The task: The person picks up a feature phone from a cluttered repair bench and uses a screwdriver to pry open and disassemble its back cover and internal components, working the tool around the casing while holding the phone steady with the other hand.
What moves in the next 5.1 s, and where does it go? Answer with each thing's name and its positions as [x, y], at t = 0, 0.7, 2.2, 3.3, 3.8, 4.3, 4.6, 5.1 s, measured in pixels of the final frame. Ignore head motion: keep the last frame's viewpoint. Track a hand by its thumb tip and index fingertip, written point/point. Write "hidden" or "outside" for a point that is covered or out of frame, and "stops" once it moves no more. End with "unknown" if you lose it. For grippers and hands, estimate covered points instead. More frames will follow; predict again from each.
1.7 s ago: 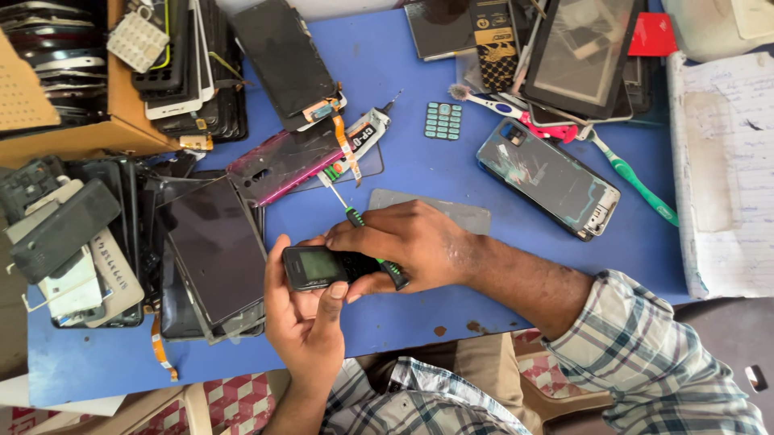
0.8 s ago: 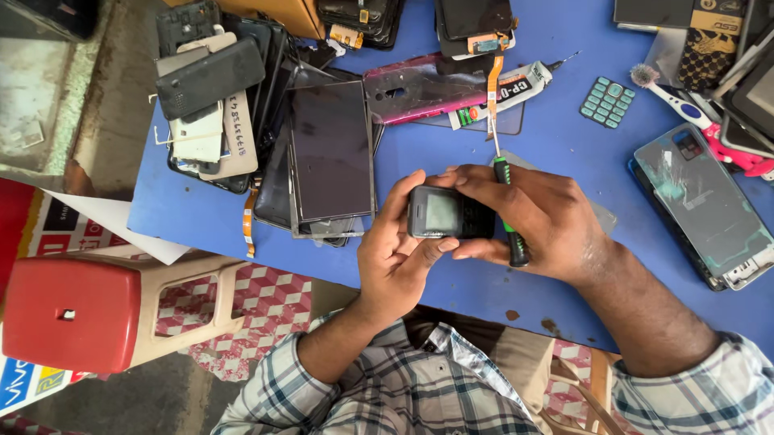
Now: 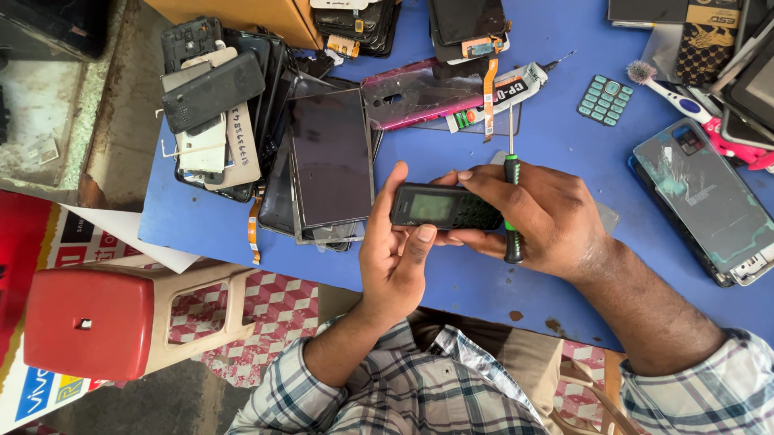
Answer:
black feature phone: [447, 208] [468, 194] [463, 186] [421, 206] [429, 181] [504, 105] [537, 85] [532, 89]
green and black screwdriver: [512, 185] [514, 177] [510, 168] [506, 182] [522, 174] [572, 135] [585, 128] [621, 115]
left hand: [429, 226]/[403, 168] [455, 223]/[438, 166] [436, 216]/[406, 176] [398, 220]/[379, 177] [455, 205]/[372, 137] [518, 152]/[473, 44] [530, 143]/[520, 32] [544, 150]/[508, 43]
right hand: [454, 245]/[472, 179] [466, 220]/[477, 159] [468, 217]/[468, 169] [486, 219]/[478, 196] [491, 196]/[481, 180] [527, 156]/[537, 125] [550, 133]/[555, 114] [637, 131]/[595, 101]

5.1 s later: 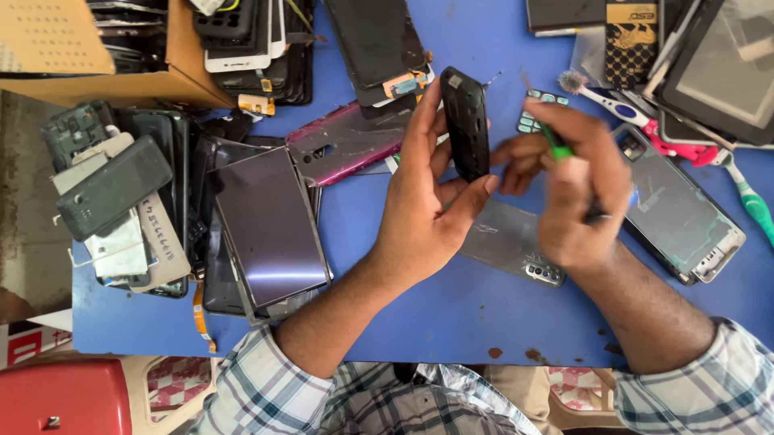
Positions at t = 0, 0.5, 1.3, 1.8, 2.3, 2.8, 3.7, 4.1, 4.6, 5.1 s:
black feature phone: [466, 123] [440, 113] [437, 117] [434, 116] [427, 117] [428, 131] [438, 125] [430, 125] [427, 131] [414, 132]
green and black screwdriver: [559, 147] [549, 195] [546, 205] [552, 190] [522, 215] [542, 218] [528, 224] [519, 222] [529, 218] [553, 216]
left hand: [491, 182]/[431, 81] [475, 162]/[416, 83] [461, 162]/[408, 89] [460, 165]/[410, 94] [454, 162]/[394, 93] [451, 157]/[419, 98] [445, 159]/[419, 98] [450, 161]/[411, 96] [423, 139]/[410, 103] [395, 132]/[401, 99]
right hand: [576, 170]/[531, 130] [608, 210]/[523, 161] [574, 189]/[517, 173] [591, 164]/[514, 169] [537, 204]/[492, 171] [556, 197]/[507, 182] [513, 197]/[494, 167] [507, 201]/[491, 164] [512, 195]/[502, 166] [540, 194]/[516, 168]

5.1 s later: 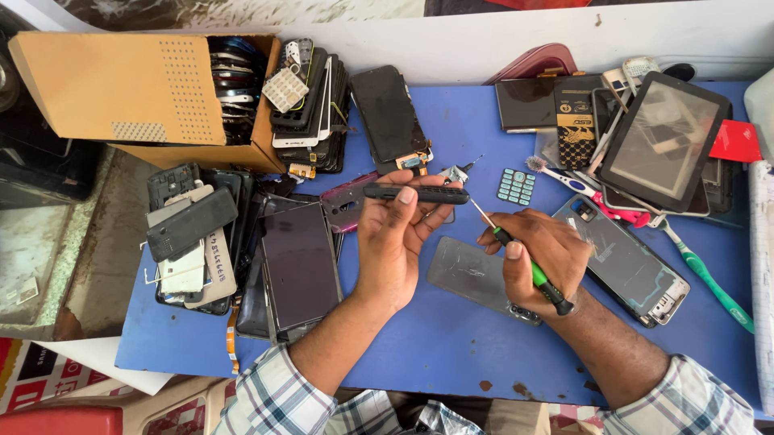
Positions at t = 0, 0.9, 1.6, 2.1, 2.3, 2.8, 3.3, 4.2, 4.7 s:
black feature phone: [417, 193] [394, 212] [405, 206] [409, 204] [410, 202] [412, 193] [413, 195] [421, 203] [417, 202]
green and black screwdriver: [520, 255] [520, 270] [494, 275] [491, 279] [491, 277] [502, 270] [505, 275] [515, 282] [532, 272]
left hand: [404, 191]/[409, 171] [370, 192]/[428, 163] [377, 183]/[417, 166] [379, 182]/[401, 164] [390, 184]/[408, 166] [399, 187]/[403, 161] [399, 194]/[392, 153] [407, 198]/[409, 158] [413, 206]/[391, 154]
right hand: [507, 236]/[492, 221] [514, 258]/[493, 231] [474, 261]/[468, 242] [466, 270]/[464, 249] [467, 267]/[467, 249] [479, 257]/[469, 240] [481, 254]/[469, 242] [492, 264]/[479, 251] [502, 249]/[484, 243]

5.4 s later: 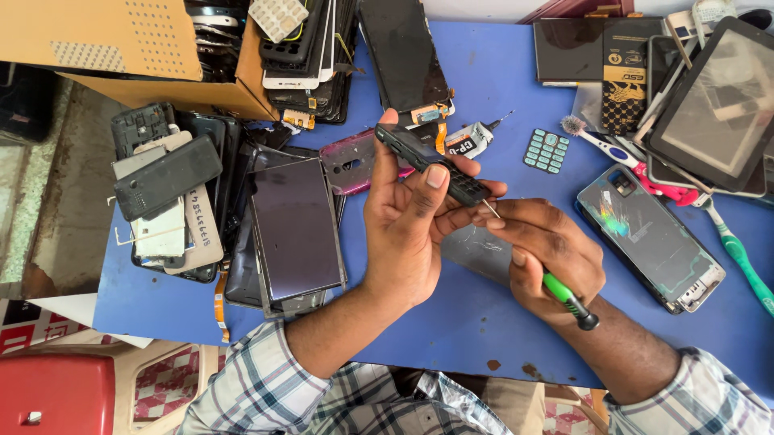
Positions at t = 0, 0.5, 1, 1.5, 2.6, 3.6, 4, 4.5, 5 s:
black feature phone: [433, 164] [427, 164] [405, 169] [429, 160] [438, 163] [444, 160] [442, 155] [445, 157] [449, 159]
green and black screwdriver: [538, 267] [514, 278] [517, 277] [526, 221] [539, 210] [539, 202] [536, 206] [538, 208] [539, 213]
left hand: [434, 171]/[399, 105] [431, 174]/[397, 109] [401, 173]/[383, 128] [438, 179]/[392, 120] [455, 176]/[394, 107] [462, 177]/[401, 103] [465, 182]/[440, 121] [451, 170]/[454, 134] [457, 171]/[456, 132]
right hand: [522, 240]/[500, 222] [489, 245]/[486, 230] [475, 265]/[486, 237] [483, 229]/[489, 198] [487, 211]/[493, 198] [483, 215]/[493, 195] [490, 217]/[494, 210] [483, 221]/[494, 207] [474, 220]/[489, 204]

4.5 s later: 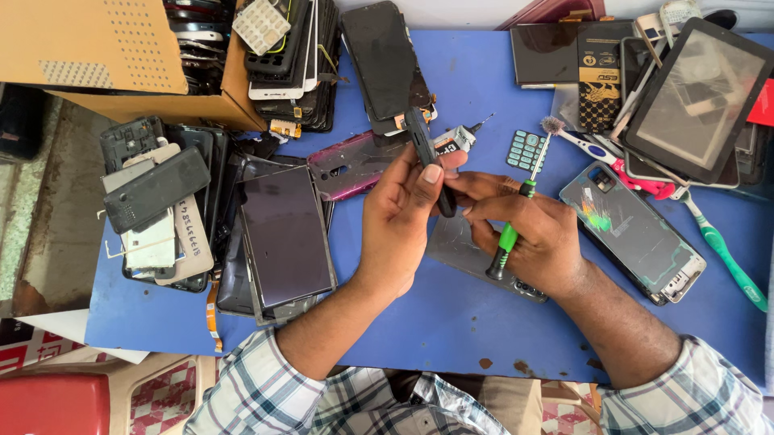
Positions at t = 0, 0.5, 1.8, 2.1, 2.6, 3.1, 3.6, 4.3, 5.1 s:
black feature phone: [429, 160] [433, 161] [429, 161] [439, 160] [458, 175] [487, 197] [492, 186] [490, 188] [479, 193]
green and black screwdriver: [521, 205] [522, 210] [549, 206] [554, 207] [574, 195] [593, 189] [569, 186] [565, 201] [554, 207]
left hand: [435, 172]/[438, 137] [441, 173]/[439, 135] [420, 174]/[445, 144] [407, 166]/[449, 150] [420, 172]/[462, 170] [455, 197]/[487, 196] [493, 220]/[483, 164] [485, 219]/[481, 158] [486, 220]/[481, 161]
right hand: [470, 220]/[479, 206] [461, 220]/[473, 203] [500, 199]/[507, 185] [502, 193]/[509, 187] [504, 193]/[532, 171] [510, 190]/[551, 160] [508, 198]/[535, 153] [507, 212]/[527, 166] [491, 218]/[513, 178]

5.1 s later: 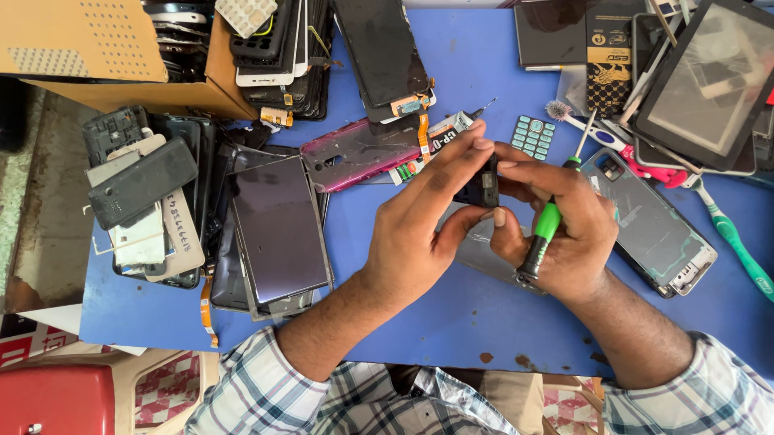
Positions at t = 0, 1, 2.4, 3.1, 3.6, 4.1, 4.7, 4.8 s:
black feature phone: [480, 184] [482, 188] [481, 191] [444, 171] [442, 171] [444, 172] [446, 175] [452, 176]
green and black screwdriver: [560, 197] [546, 198] [544, 199] [534, 242] [531, 241] [528, 238] [551, 237] [564, 235]
left hand: [487, 212]/[482, 149] [478, 204]/[482, 147] [473, 207]/[479, 148] [464, 188]/[440, 133] [462, 182]/[432, 128] [465, 183]/[434, 132] [465, 187]/[439, 140] [465, 189]/[445, 141]
right hand: [492, 209]/[516, 167] [496, 210]/[511, 159] [498, 209]/[503, 165] [562, 262]/[502, 200] [545, 240]/[502, 200] [531, 227]/[499, 197] [552, 204]/[514, 193] [565, 198]/[517, 197]

